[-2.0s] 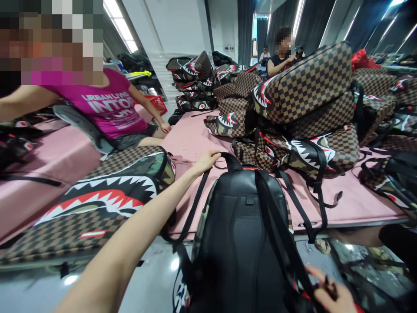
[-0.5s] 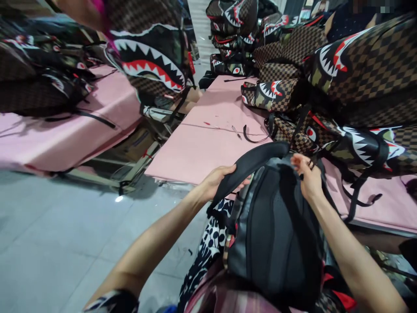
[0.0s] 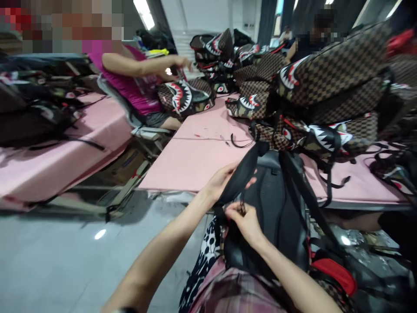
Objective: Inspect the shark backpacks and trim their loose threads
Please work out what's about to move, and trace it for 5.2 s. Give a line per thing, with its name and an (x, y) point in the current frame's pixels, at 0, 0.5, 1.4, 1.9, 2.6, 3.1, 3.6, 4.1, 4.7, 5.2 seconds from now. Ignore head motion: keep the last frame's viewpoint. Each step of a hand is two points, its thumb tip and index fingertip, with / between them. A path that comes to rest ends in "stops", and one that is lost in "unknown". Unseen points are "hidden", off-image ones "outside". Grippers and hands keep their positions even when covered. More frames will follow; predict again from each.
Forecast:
checkered shark backpack: (267, 217) (268, 211) (266, 208) (261, 214) (260, 219) (259, 218) (260, 218) (259, 218) (261, 219) (262, 218)
small thread snips: (240, 209) (278, 184) (284, 177) (282, 201) (283, 218) (268, 205) (269, 204) (264, 204) hidden hidden
left hand: (239, 164)/(254, 171) (243, 200)/(248, 188) (273, 172)/(272, 174) (259, 171)/(259, 173) (259, 213)/(261, 211) (257, 211)/(260, 210) (257, 211)/(260, 210) (258, 209)/(259, 209) (256, 197)/(258, 200) (257, 195)/(257, 198)
right hand: (228, 210)/(227, 213) (278, 180)/(272, 180) (279, 179)/(282, 179) (280, 195)/(285, 201) (281, 217)/(279, 206) (268, 202)/(269, 204) (267, 201)/(267, 203) (265, 200)/(265, 203) (269, 198)/(269, 200) (268, 196)/(267, 200)

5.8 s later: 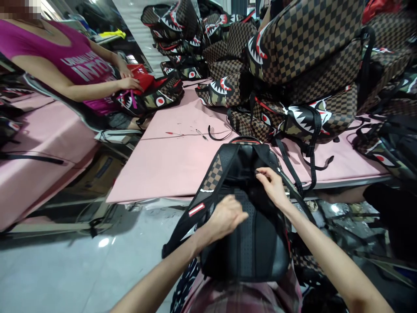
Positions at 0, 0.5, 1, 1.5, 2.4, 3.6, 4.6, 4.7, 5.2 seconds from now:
checkered shark backpack: (244, 213) (247, 202) (243, 205) (250, 207) (265, 206) (255, 203) (248, 203) stops
small thread snips: (262, 175) (302, 191) (291, 256) (389, 282) (248, 275) hidden (306, 230) stops
left hand: (243, 211)/(240, 214) (245, 179)/(249, 170) (217, 285)/(229, 266) (234, 262)/(237, 246) (240, 271)/(242, 247) (231, 222)/(232, 214) (227, 247)/(227, 249) (210, 233)/(215, 228) (181, 206)/(191, 202)
right hand: (257, 173)/(255, 170) (290, 192)/(286, 188) (279, 251)/(276, 247) (367, 273)/(376, 268) (253, 279)/(244, 269) unknown

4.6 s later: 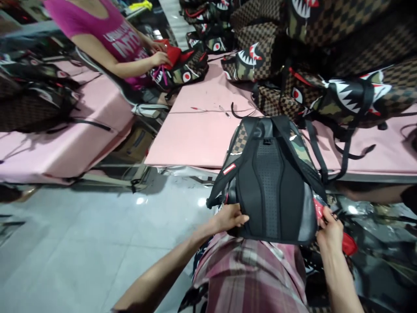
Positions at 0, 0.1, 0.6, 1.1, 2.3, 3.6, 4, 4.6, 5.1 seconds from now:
small thread snips: (330, 216) (332, 217) (331, 216) (343, 230) (257, 187) (257, 189) (244, 181) (233, 176) (233, 176)
left hand: (248, 214)/(247, 216) (233, 200)/(237, 197) (208, 173)/(215, 172) (225, 178)/(227, 177) (230, 186)/(229, 185) (227, 178)/(228, 183) (227, 176)/(223, 180) (230, 176)/(227, 180) (233, 177)/(231, 182)
right hand: (322, 207)/(327, 214) (321, 207)/(327, 214) (319, 207)/(328, 216) (328, 221)/(331, 221) (252, 189)/(253, 183) (254, 190)/(252, 185) (245, 183)/(244, 180) (236, 178)/(235, 178) (237, 178)/(235, 179)

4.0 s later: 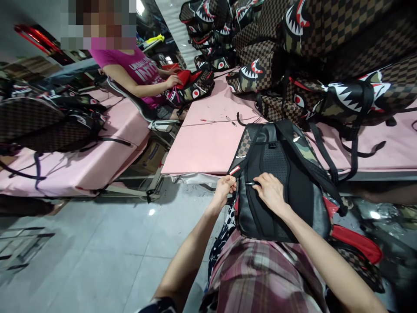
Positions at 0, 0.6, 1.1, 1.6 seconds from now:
small thread snips: (253, 183) (242, 179) (243, 179) (303, 181)
left hand: (237, 179)/(233, 183) (239, 179)/(237, 183) (243, 179)/(241, 184) (225, 182)/(223, 180)
right hand: (254, 185)/(254, 182) (246, 181)/(245, 181) (246, 180)/(244, 182) (297, 180)/(303, 171)

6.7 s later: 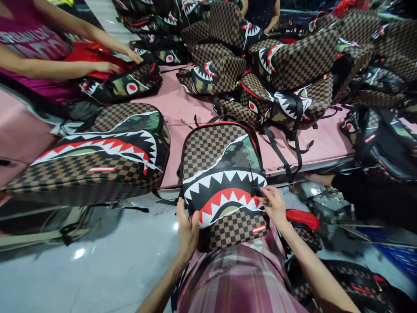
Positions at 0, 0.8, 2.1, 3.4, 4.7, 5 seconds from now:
small thread snips: (262, 194) (256, 207) hidden hidden (283, 183) (266, 217)
left hand: (201, 213)/(190, 198) (226, 215)/(231, 206) (239, 179)/(235, 168) (246, 193)/(250, 175) (196, 138)/(188, 128) (250, 239)/(254, 230)
right hand: (264, 199)/(260, 190) (258, 203)/(250, 201) (261, 164)/(258, 157) (243, 181)/(238, 176) (277, 183)/(279, 187) (271, 220)/(257, 216)

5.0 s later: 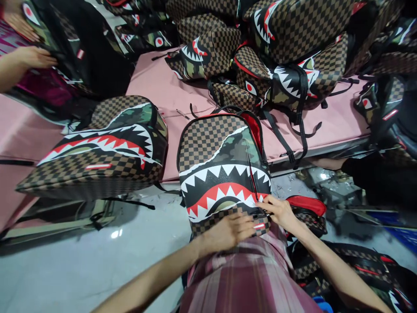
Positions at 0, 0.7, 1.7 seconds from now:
small thread snips: (266, 207) (253, 135) (287, 182)
left hand: (249, 229)/(252, 221) (255, 238)/(265, 227) (207, 222)/(215, 215)
right hand: (272, 210)/(257, 207) (248, 136)/(246, 138) (279, 182)/(275, 176)

